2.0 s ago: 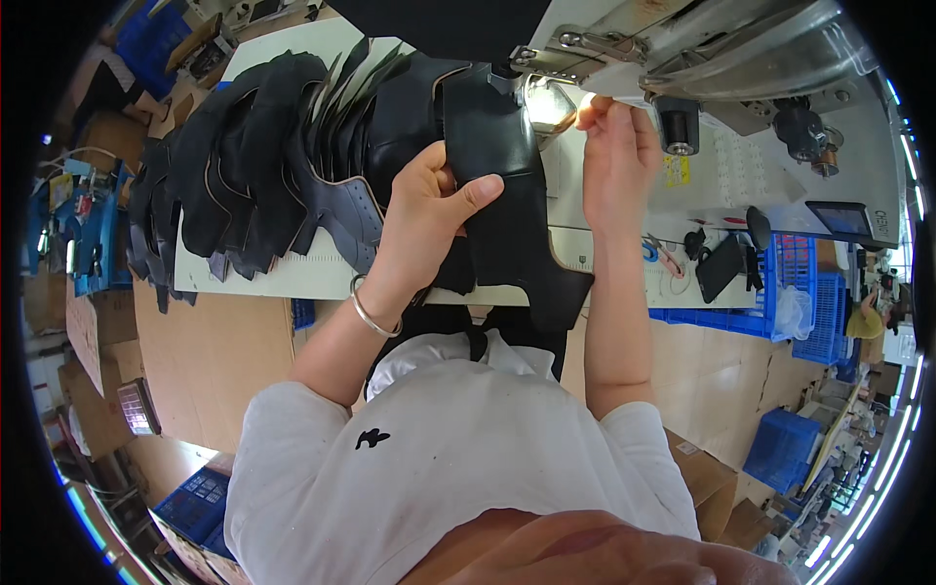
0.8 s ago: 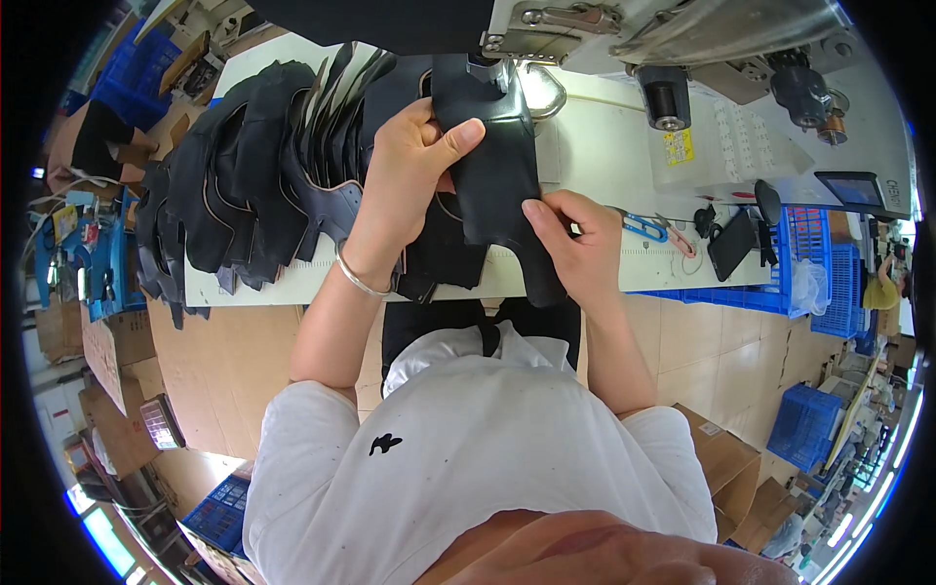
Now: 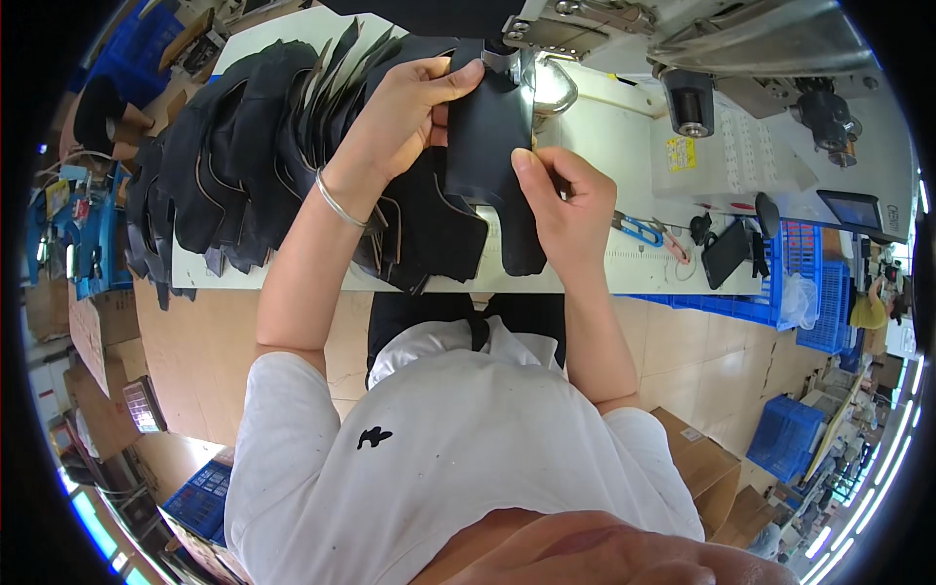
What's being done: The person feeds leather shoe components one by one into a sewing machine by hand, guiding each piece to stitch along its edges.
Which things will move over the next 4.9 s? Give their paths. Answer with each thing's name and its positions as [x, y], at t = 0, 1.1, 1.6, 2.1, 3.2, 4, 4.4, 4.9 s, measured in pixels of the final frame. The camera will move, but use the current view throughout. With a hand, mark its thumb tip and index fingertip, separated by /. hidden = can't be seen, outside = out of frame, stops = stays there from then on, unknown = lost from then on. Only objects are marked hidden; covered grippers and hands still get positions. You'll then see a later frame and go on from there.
black leather shoe upper: [490, 139] [485, 128] [485, 115] [496, 122] [499, 122] [499, 118] [495, 112] [485, 105]
left hand: [481, 68]/[469, 87] [468, 24]/[474, 45] [498, 128]/[512, 150] [514, 143]/[526, 156] [514, 143]/[518, 158] [521, 141]/[519, 164] [514, 133]/[516, 152] [507, 118]/[502, 138]
right hand: [514, 157]/[524, 174] [502, 117]/[515, 137] [524, 123]/[531, 139] [581, 106]/[617, 82] [589, 114]/[625, 85] [577, 222]/[579, 207] [571, 235]/[569, 224] [571, 236]/[567, 225]

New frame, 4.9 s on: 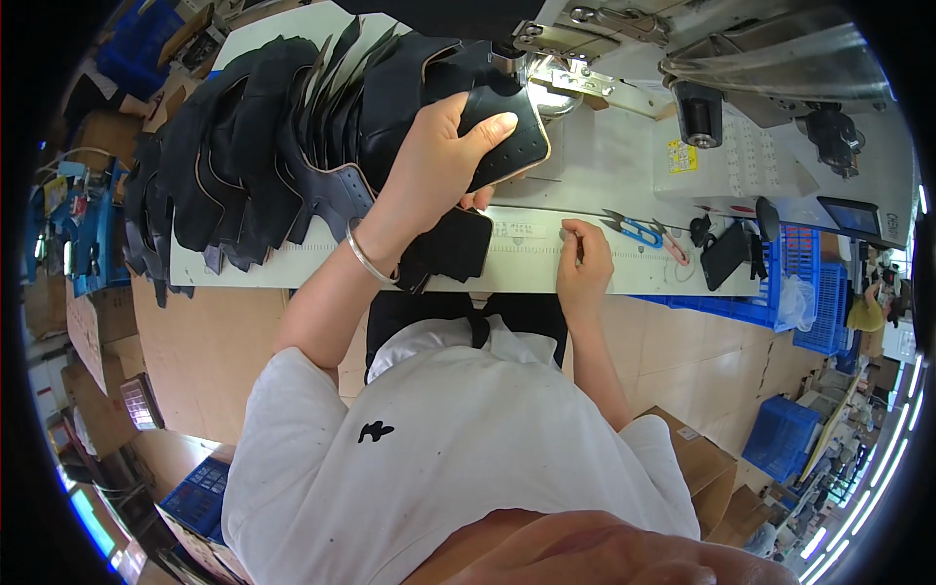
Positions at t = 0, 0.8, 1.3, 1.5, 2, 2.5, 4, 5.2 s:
black leather shoe upper: [490, 105] [480, 85] [481, 79] [479, 75] [475, 76] [473, 79] [458, 68] [481, 51]
left hand: [512, 118]/[506, 138] [499, 84]/[502, 90] [496, 64]/[496, 72] [489, 60]/[489, 68] [487, 54]/[490, 62] [488, 71]/[492, 79] [488, 68]/[478, 66] [456, 59]/[450, 37]
right hand: [572, 236]/[568, 225] [568, 239]/[563, 227] [568, 239]/[564, 228] [568, 238]/[564, 228] [569, 237]/[565, 227] [572, 236]/[567, 226] [573, 237]/[568, 226] [554, 299]/[546, 291]

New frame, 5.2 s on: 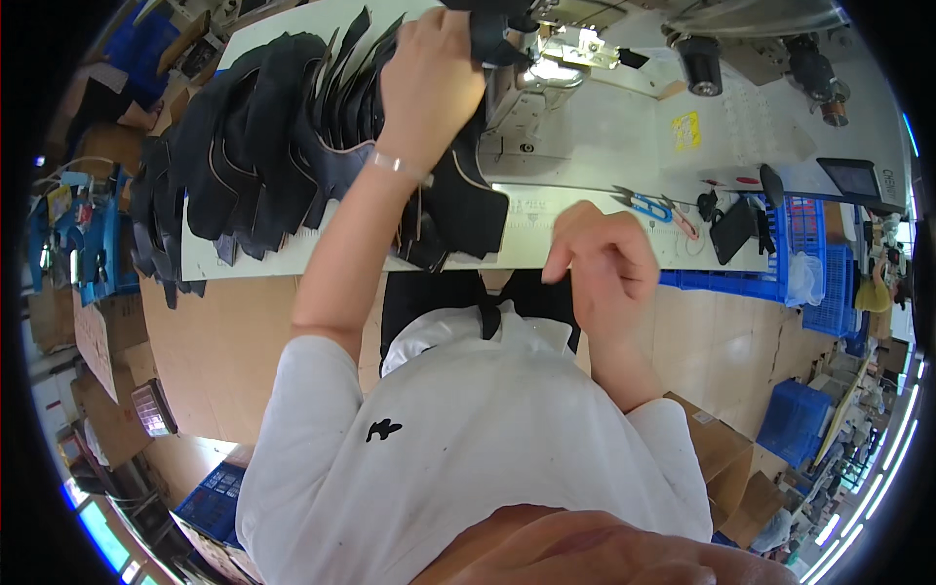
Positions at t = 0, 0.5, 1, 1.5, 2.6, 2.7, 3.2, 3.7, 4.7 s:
black leather shoe upper: [490, 37] [213, 172] [238, 167] [223, 139] stops
black leather shoe upper: [331, 161] [331, 161] [331, 180] [324, 148] [474, 118] [475, 116] [473, 118] [477, 116] [462, 106]
left hand: [470, 41]/[464, 20] [232, 83]/[238, 77] [211, 201]/[224, 158] [261, 153]/[277, 126] [508, 74]/[508, 83] [512, 74]/[511, 79] [510, 75]/[512, 75] [514, 78]/[515, 78] [507, 55]/[515, 52]
right hand: [578, 254]/[571, 245] [683, 454]/[462, 454] [340, 177]/[338, 140] [375, 195]/[355, 182] [592, 58]/[588, 70] [593, 59]/[589, 71] [591, 73]/[584, 94] [600, 203]/[604, 222] [591, 214]/[598, 229]

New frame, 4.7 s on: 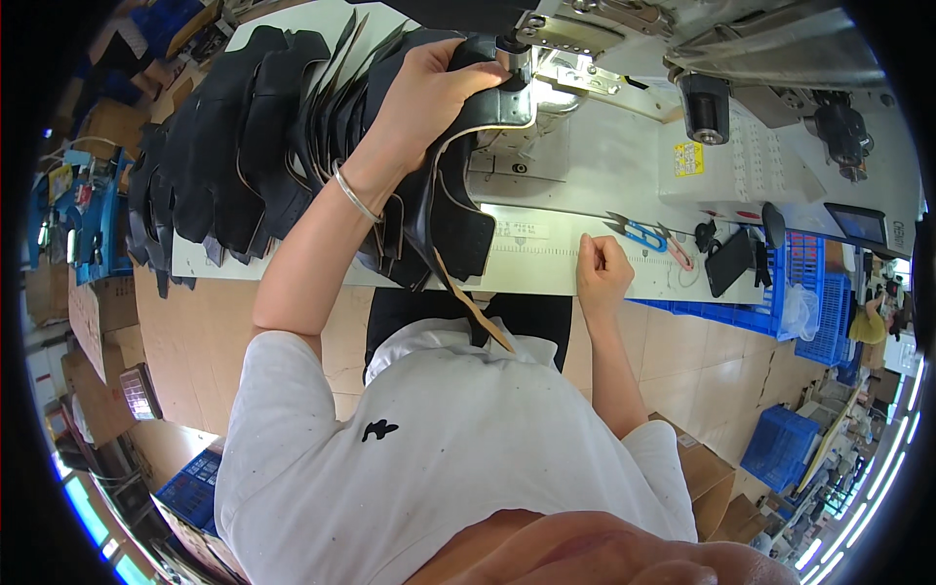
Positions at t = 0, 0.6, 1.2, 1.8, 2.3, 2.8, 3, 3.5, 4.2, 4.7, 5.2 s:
black leather shoe upper: [446, 129] [436, 126] [447, 135] [466, 144] [488, 166] [525, 178] [534, 182] [534, 173] [521, 156] [510, 147] [502, 147]
left hand: [497, 74]/[507, 71] [497, 53]/[504, 53] [488, 46]/[494, 46] [485, 48]/[489, 48] [485, 89]/[479, 92] [500, 107]/[488, 112] [501, 107]/[486, 111] [499, 91]/[489, 92] [502, 61]/[494, 60] [534, 213]/[502, 172] [513, 191]/[483, 146]
right hand: [581, 240]/[587, 256] [582, 239]/[588, 257] [585, 237]/[589, 253] [502, 241]/[518, 209] [516, 248]/[532, 219] [597, 229]/[589, 203] [609, 218]/[598, 196] [609, 205]/[595, 181] [576, 191]/[570, 166] [543, 176]/[548, 153] [525, 160]/[531, 140]

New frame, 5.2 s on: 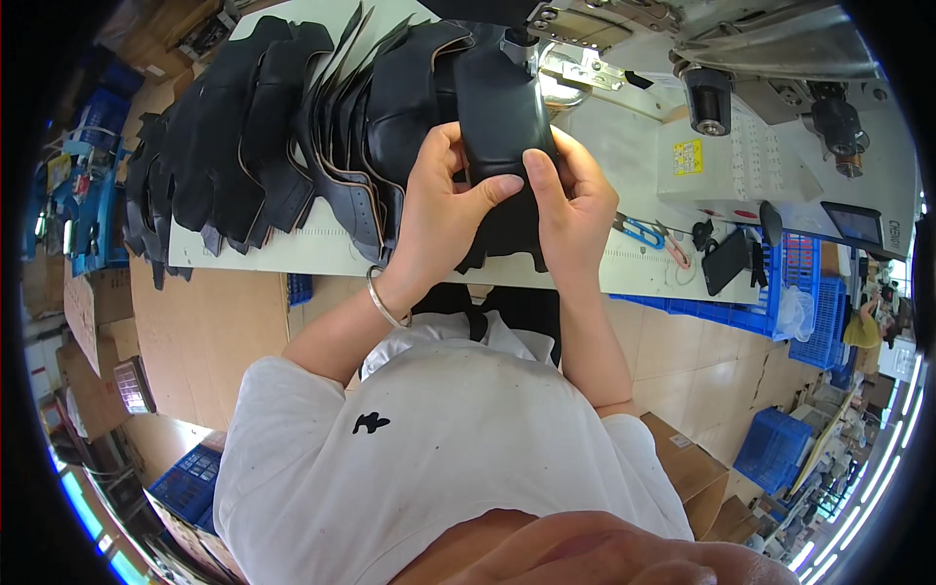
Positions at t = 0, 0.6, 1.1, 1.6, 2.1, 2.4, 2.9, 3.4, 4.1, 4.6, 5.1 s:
black leather shoe upper: [505, 139] [509, 162] [500, 158] [509, 151] [509, 154] [505, 145] [504, 135] [503, 119] [496, 116] [493, 108] [508, 109]
left hand: [515, 182]/[485, 138] [505, 162]/[481, 120] [498, 173]/[478, 125] [517, 164]/[478, 127] [509, 140]/[481, 106] [503, 119]/[473, 94] [506, 85]/[491, 73] [500, 61]/[501, 62] [491, 37]/[496, 31] [464, 23]/[479, 42] [530, 138]/[537, 152]
right hand: [528, 151]/[533, 133] [608, 82]/[593, 86] [646, 108]/[626, 116] [546, 219]/[561, 223] [533, 218]/[552, 227] [525, 201]/[541, 214] [525, 170]/[536, 185] [527, 137]/[536, 153] [509, 113]/[528, 133] [516, 98]/[528, 128] [622, 118]/[644, 104]

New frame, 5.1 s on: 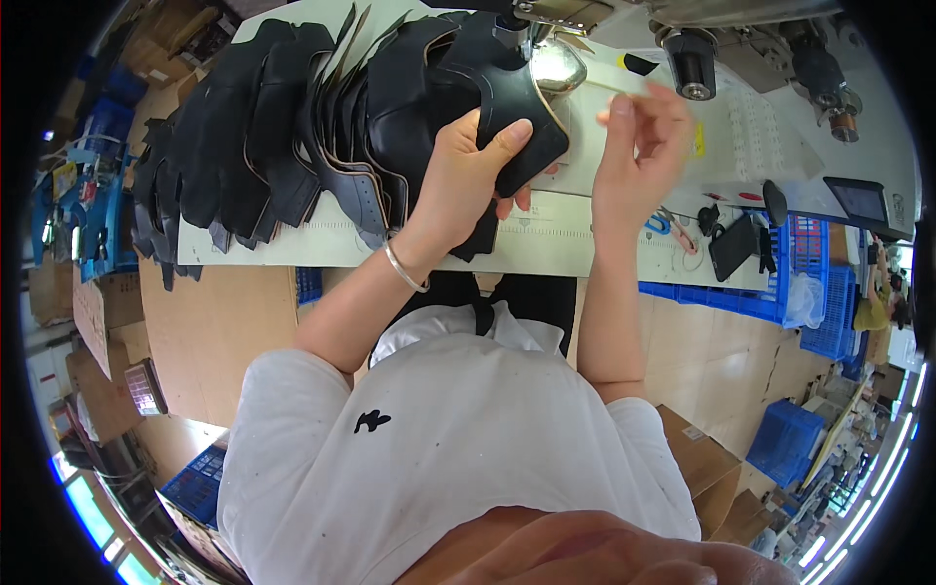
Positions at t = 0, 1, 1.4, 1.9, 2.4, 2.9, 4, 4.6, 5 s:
black leather shoe upper: [505, 95] [503, 95] [503, 87] [490, 74] [480, 64] [483, 59] [475, 55] stops
left hand: [527, 123]/[536, 136] [528, 116]/[529, 128] [517, 104]/[516, 123] [513, 83]/[511, 90] [503, 61]/[511, 58] [500, 43]/[506, 47] [499, 54]/[497, 55] [500, 61]/[492, 56] [503, 68]/[484, 77]
right hand: [618, 99]/[639, 85] [579, 188]/[592, 167] [567, 218]/[570, 207] stops

